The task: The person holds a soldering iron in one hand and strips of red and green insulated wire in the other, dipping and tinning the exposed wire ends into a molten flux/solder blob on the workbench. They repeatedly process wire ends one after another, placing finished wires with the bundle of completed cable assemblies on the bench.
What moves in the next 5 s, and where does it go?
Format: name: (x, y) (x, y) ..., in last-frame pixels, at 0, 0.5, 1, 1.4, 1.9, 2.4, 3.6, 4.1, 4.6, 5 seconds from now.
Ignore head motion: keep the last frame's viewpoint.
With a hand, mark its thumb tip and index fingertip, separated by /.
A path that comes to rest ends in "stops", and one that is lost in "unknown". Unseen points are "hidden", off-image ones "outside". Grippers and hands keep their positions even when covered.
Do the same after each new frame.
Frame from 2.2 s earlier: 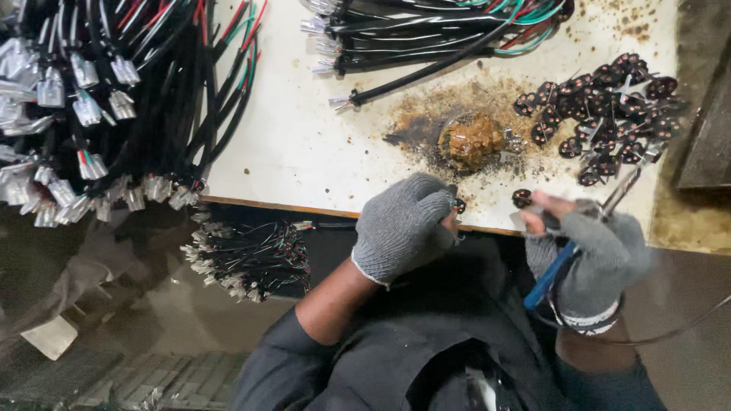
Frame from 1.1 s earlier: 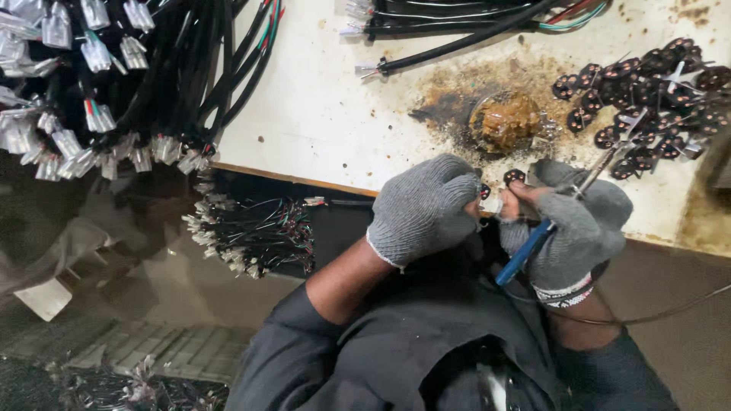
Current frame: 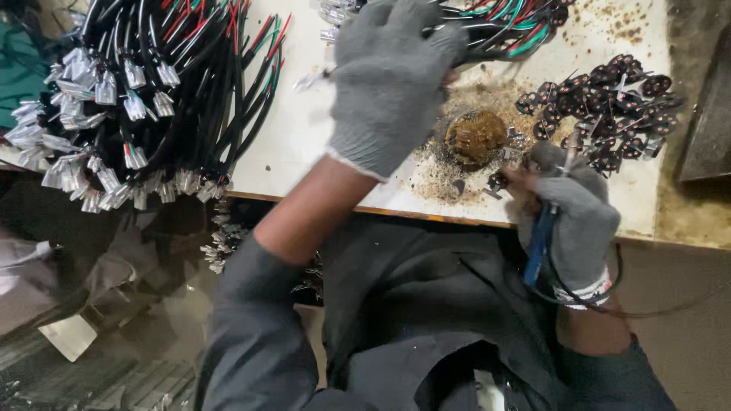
blue-handled soldering iron: (551, 211) (527, 209) (533, 208) (590, 242) (557, 253) (558, 239) (557, 241) (561, 246) (553, 204) (542, 202)
black cable with red and green wires: hidden hidden (248, 112) (427, 263) (424, 251) (417, 235) (414, 241) (415, 241) (395, 178) (398, 173)
left hand: (478, 65)/(477, 41) (314, 139)/(304, 155) (262, 129)/(245, 131) (435, 277)/(431, 254) (472, 265)/(479, 254) (466, 236)/(460, 234) (466, 250)/(456, 244) (476, 245)/(464, 241) (445, 158)/(432, 161) (448, 156)/(433, 158)
right hand: (529, 175)/(537, 165) (508, 187)/(506, 178) (489, 193)/(502, 184) (508, 233)/(509, 228) (503, 249)/(518, 243) (482, 251)/(498, 224) (490, 243)/(496, 239) (492, 241)/(500, 236) (504, 191)/(535, 186) (502, 187)/(512, 182)

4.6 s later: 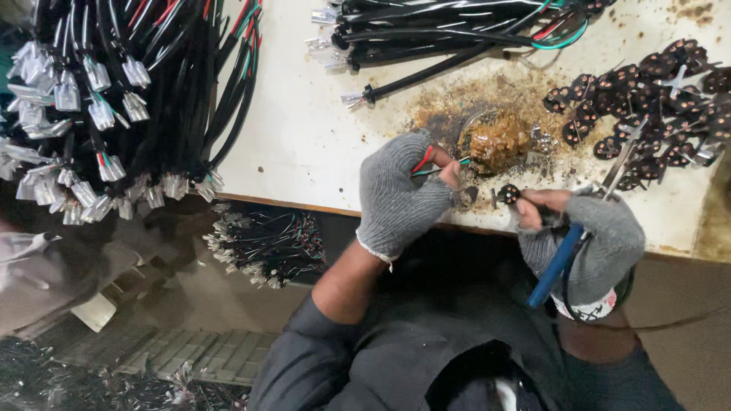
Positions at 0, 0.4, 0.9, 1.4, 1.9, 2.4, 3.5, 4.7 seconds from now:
blue-handled soldering iron: (581, 223) (568, 221) (534, 235) (557, 262) (545, 283) (537, 281) (546, 276) (561, 282)
black cable with red and green wires: (400, 188) (404, 182) (404, 227) (415, 229) stops
small black contact disc: (508, 195) (508, 194) (485, 210) (486, 214) (485, 214) (484, 208) (488, 211) (491, 210)
left hand: (458, 167)/(443, 169) (461, 164)/(444, 165) (458, 219)/(447, 217) (475, 241)/(470, 226) (475, 242)/(465, 218) (476, 237)/(464, 219) (478, 237)/(467, 221) (482, 238)/(467, 221)
right hand: (524, 202)/(562, 202) (522, 200)/(534, 196) (489, 228)/(515, 217) (534, 286)/(549, 236) (519, 271)/(518, 257) (511, 275)/(508, 254) (521, 265)/(521, 250) (529, 270)/(541, 253)

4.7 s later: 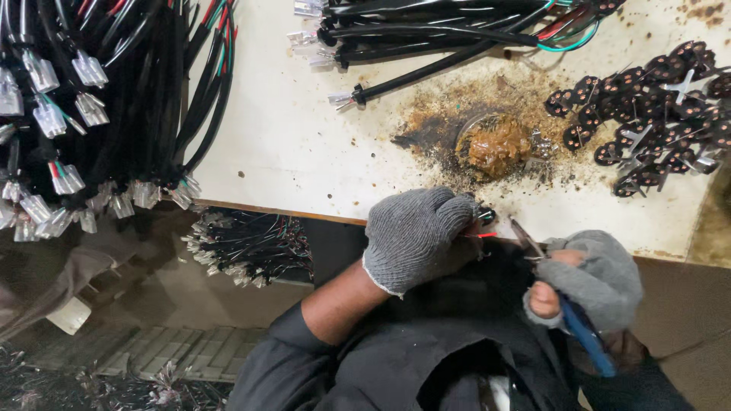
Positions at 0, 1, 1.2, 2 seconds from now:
blue-handled soldering iron: (557, 291) (559, 234) (572, 238) (582, 212)
small black contact disc: (485, 216) (486, 215) (484, 215) (483, 231)
right hand: (525, 278)/(536, 261) (498, 221)/(508, 204) (486, 233)/(503, 215) (511, 226)/(584, 194)

